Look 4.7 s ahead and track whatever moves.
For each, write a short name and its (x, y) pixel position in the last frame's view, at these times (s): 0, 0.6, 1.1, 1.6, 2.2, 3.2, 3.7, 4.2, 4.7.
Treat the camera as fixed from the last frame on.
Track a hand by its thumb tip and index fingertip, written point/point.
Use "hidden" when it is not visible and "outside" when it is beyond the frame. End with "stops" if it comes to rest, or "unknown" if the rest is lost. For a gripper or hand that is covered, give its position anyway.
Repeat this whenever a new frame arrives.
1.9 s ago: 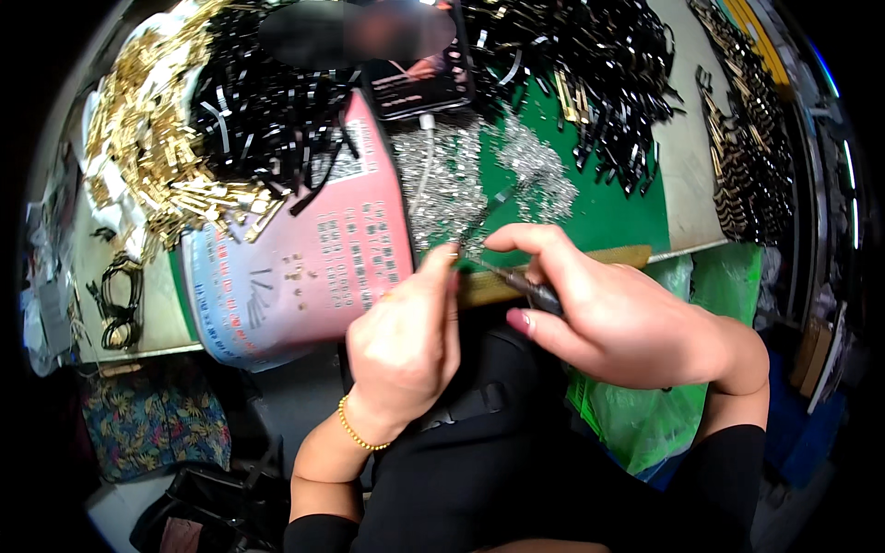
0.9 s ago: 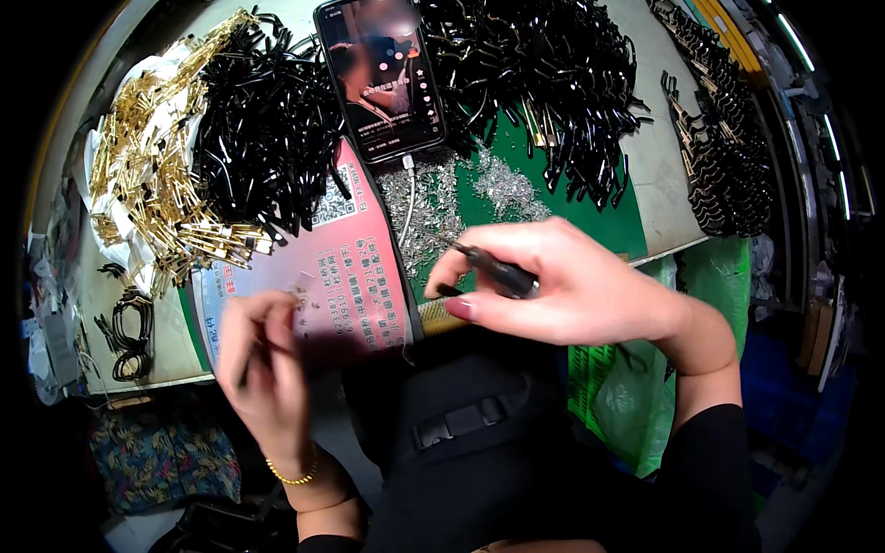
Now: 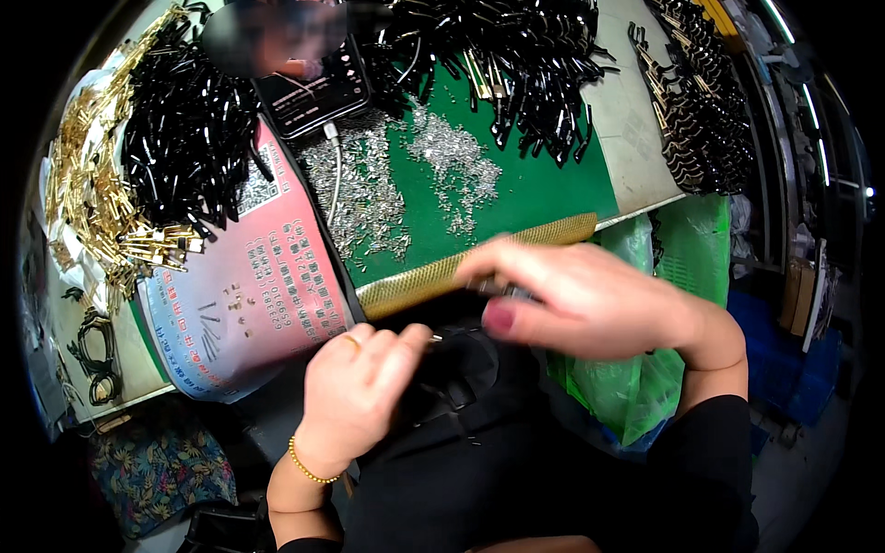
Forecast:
black electric screwdriver: (509, 288) hidden hidden (486, 266) (482, 285) (435, 316) (458, 277) (479, 240) (428, 271)
black and gold temple arm: (451, 406) (370, 250) (318, 280) (322, 269) hidden (247, 234) (191, 346) (196, 238) (242, 261)
black temple arm: (438, 248) (419, 175) (346, 194) (357, 186) (399, 215) (212, 265) (130, 298) (178, 210) (232, 227)
gold temple hinge piece: (433, 339) (418, 254) (357, 270) (366, 266) (380, 279) (268, 282) (207, 283) (237, 219) (298, 249)
black eyeglass frame: hidden hidden hidden hidden hidden (325, 317) (314, 292) (331, 302) (352, 355)
left hand: (402, 358)/(415, 328) (413, 274)/(416, 245) (366, 280)/(378, 257) (369, 280)/(380, 254) (375, 299)/(375, 254) (265, 277)/(273, 249) (214, 282)/(224, 244) (246, 227)/(253, 212) (294, 268)/(301, 247)
right hand: (489, 324)/(479, 280) (516, 249)/(482, 220) (514, 251)/(471, 220) (477, 275)/(429, 236) (451, 306)/(437, 257) (414, 339)/(419, 302) (490, 263)/(435, 234) (499, 261)/(414, 231) (444, 295)/(360, 282)

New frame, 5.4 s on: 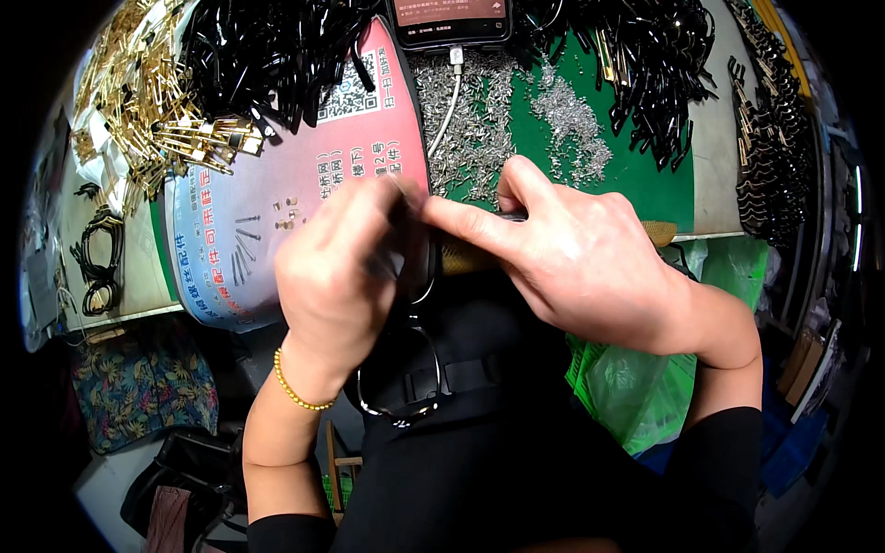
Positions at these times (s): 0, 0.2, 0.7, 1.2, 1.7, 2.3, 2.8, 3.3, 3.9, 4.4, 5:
black electric screwdriver: (513, 216) (510, 216) (514, 217) (646, 223) hidden hidden hidden (570, 218) (634, 253) (627, 246) (624, 231)
black and gold temple arm: (342, 159) (352, 156) (346, 164) (352, 162) (237, 78) (207, 242) (331, 424) (312, 376) (316, 371) (318, 384) (309, 348)
black temple arm: (340, 120) (350, 117) (346, 119) (352, 111) (293, 61) (227, 12) (227, 12) (208, 12) (199, 19) (175, 48) (182, 34)
gold temple hinge piece: (387, 173) (391, 173) (390, 174) (396, 175) (319, 50) (313, 53) (313, 53) (305, 35) (302, 34) (285, 43) (286, 37)
black eyeglass frame: (412, 318) (412, 315) (415, 311) (415, 316) (365, 183) (366, 180) (366, 180) (358, 156) (362, 154) (359, 155) (360, 146)
left hand: (389, 208)/(394, 187) (381, 197)/(386, 176) (386, 201)/(387, 175) (384, 199)/(391, 177) (281, 52)/(289, 23) (242, 245)/(240, 222) (375, 314)/(371, 315) (380, 298)/(351, 294) (362, 284)/(357, 277) (356, 286)/(351, 275) (370, 275)/(363, 266)
right hand: (517, 247)/(438, 209) (510, 238)/(433, 203) (513, 245)/(435, 207) (468, 241)/(436, 174) (557, 250)/(533, 196) (565, 241)/(527, 205) (555, 237)/(511, 194) (560, 240)/(502, 188) (493, 277)/(409, 253) (486, 276)/(404, 252) (475, 271)/(416, 237)

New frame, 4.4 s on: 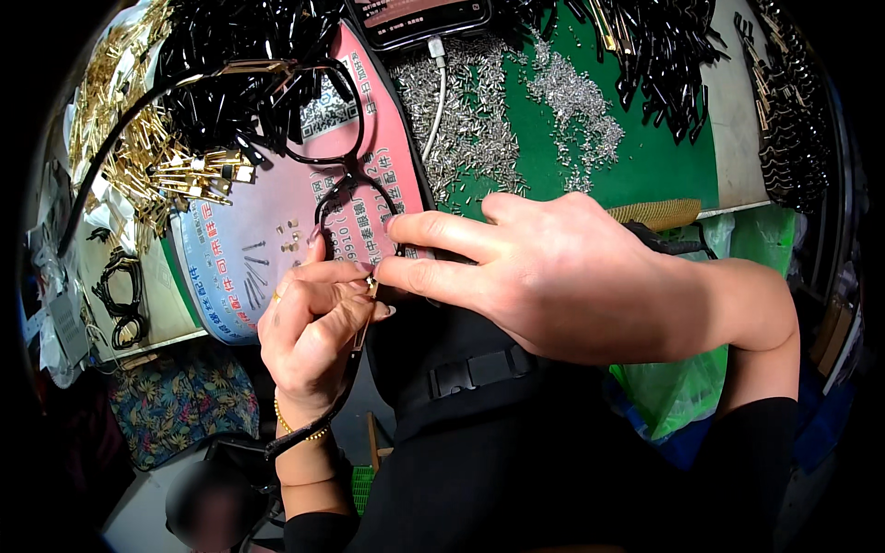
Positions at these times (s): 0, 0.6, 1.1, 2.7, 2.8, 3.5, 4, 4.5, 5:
black electric screwdriver: (647, 236) (642, 221) (636, 216) (557, 237) (555, 238) (591, 217) (616, 202) (709, 48) (742, 82)
black and gold temple arm: (340, 398) (327, 365) (352, 393) hidden hidden hidden hidden hidden hidden
stack of folded eyeglasses: (123, 299) (123, 299) (123, 299) (146, 309) (143, 316) hidden hidden hidden hidden
left hand: (369, 298)/(361, 290) (382, 286)/(371, 281) (395, 310)/(367, 292) (160, 314)/(134, 326) (159, 318)/(134, 330) (804, 88)/(785, 44) unknown
right hand: (500, 277)/(411, 262) (487, 274)/(421, 247) (473, 267)/(433, 245) (523, 255)/(502, 248) (513, 258)/(491, 252) (492, 200)/(446, 219) (600, 222)/(558, 223) (718, 65)/(712, 44) (731, 89)/(738, 84)

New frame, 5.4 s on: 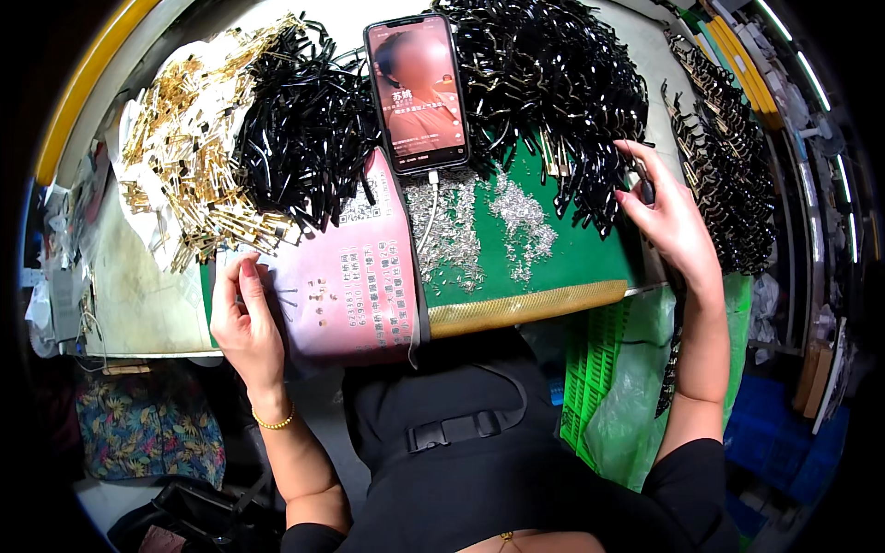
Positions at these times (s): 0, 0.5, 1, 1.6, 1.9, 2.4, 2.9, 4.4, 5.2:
black electric screwdriver: (642, 185) (651, 256) (614, 274) (634, 281) (589, 300) (590, 305) (572, 319) hidden (507, 320)
gold temple hinge piece: hidden hidden hidden hidden (463, 324) (493, 322) (503, 338) (435, 294) (445, 294)
black temple arm: hidden hidden hidden (622, 272) (582, 299) (581, 300) (557, 320) (457, 235) (481, 252)
left hand: (248, 268)/(255, 257) (221, 242)/(216, 232) (241, 228)/(240, 227) (226, 250)/(211, 233) (461, 341)/(467, 326) (476, 330)/(473, 325) (501, 348)/(503, 339) (439, 303)/(449, 290) (432, 306)/(433, 277)
right hand: (625, 198)/(623, 149) (620, 244)/(627, 236) (586, 272)/(594, 266) (596, 271)/(602, 272) (539, 303)/(545, 295) (547, 300)/(555, 305) (526, 330)/(526, 319) (554, 304)/(522, 271) (492, 336)/(485, 279)

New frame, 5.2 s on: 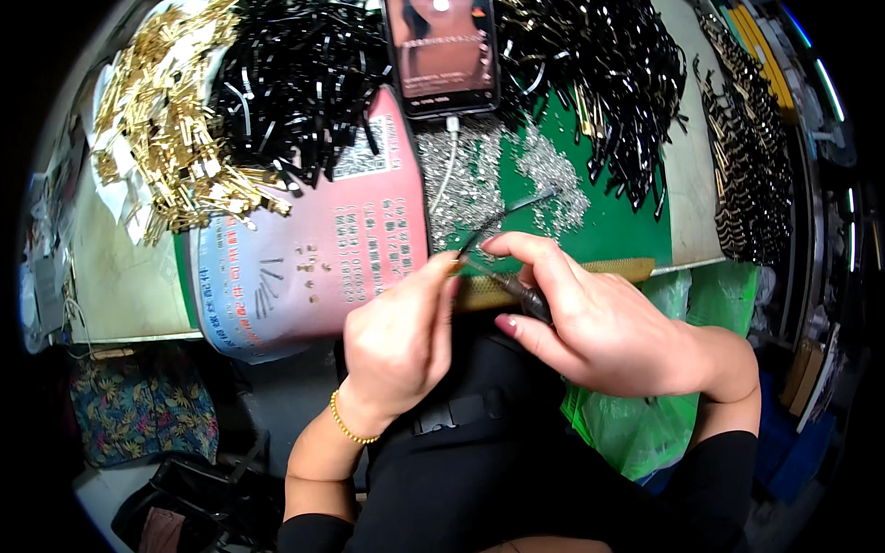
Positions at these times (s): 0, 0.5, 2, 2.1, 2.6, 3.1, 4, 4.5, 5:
black electric screwdriver: (531, 300) (348, 170) (591, 293) (590, 276) (571, 287) (547, 299) (588, 38) (486, 334) hidden
black temple arm: (498, 216) (188, 266) (495, 389) (458, 370) (423, 338) (446, 296) (298, 253) (366, 277) (440, 302)
black temple arm: hidden hidden (532, 270) (458, 228) (423, 198) (463, 197) (241, 188) (329, 183) (425, 184)
gold temple hinge piece: hidden hidden (499, 302) (456, 288) (438, 268) (449, 261) (290, 227) hidden hidden
black eyeglass frame: hidden hidden hidden hidden hidden hidden hidden (404, 300) (381, 267)
left hand: (439, 278)/(441, 245) (201, 256)/(194, 236) (490, 325)/(494, 308) (465, 303)/(468, 290) (445, 280)/(449, 260) (448, 282)/(457, 249) (306, 244)/(313, 219) (328, 252)/(325, 212) (421, 279)/(442, 268)
right hand: (513, 319)/(507, 250) (398, 207)/(396, 193) (558, 305)/(565, 263) (585, 284)/(581, 251) (583, 279)/(553, 243) (535, 306)/(498, 268) (579, 54)/(602, 67) (449, 359)/(451, 356) (561, 294)/(523, 256)

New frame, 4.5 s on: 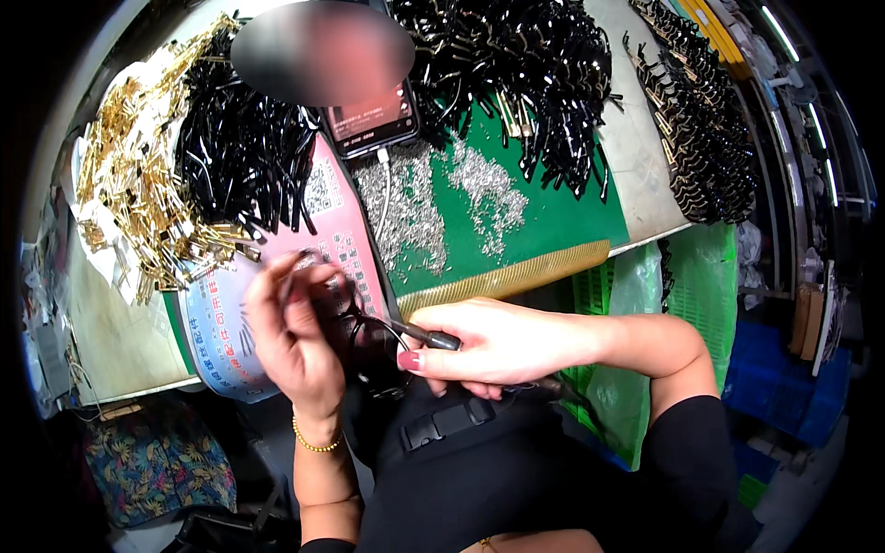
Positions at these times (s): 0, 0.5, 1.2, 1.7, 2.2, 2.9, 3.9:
black electric screwdriver: (442, 340) hidden hidden hidden (444, 282) hidden (542, 241)
black temple arm: (327, 306) (395, 317) (212, 289) (292, 256) (315, 249) (381, 249) (339, 230)
black temple arm: (279, 230) (364, 217) (151, 259) (244, 228) (262, 231) hidden (298, 202)
gold temple hinge piece: hidden hidden (230, 261) (308, 258) (325, 256) hidden (343, 245)
black eyeglass frame: (362, 321) (337, 296) (357, 298) (359, 356) (371, 357) (373, 358) (377, 353)
left hand: (292, 289)/(285, 255) (375, 300)/(391, 288) (246, 267)/(258, 237) (313, 267)/(316, 243) (324, 264)/(331, 250) (345, 286)/(343, 265) (342, 265)/(340, 262)
right hand: (409, 368)/(416, 366) (514, 292)/(470, 264) (510, 288)/(463, 253) (514, 285)/(456, 257) (454, 308)/(385, 289) (445, 305)/(382, 284) (408, 280)/(375, 250)

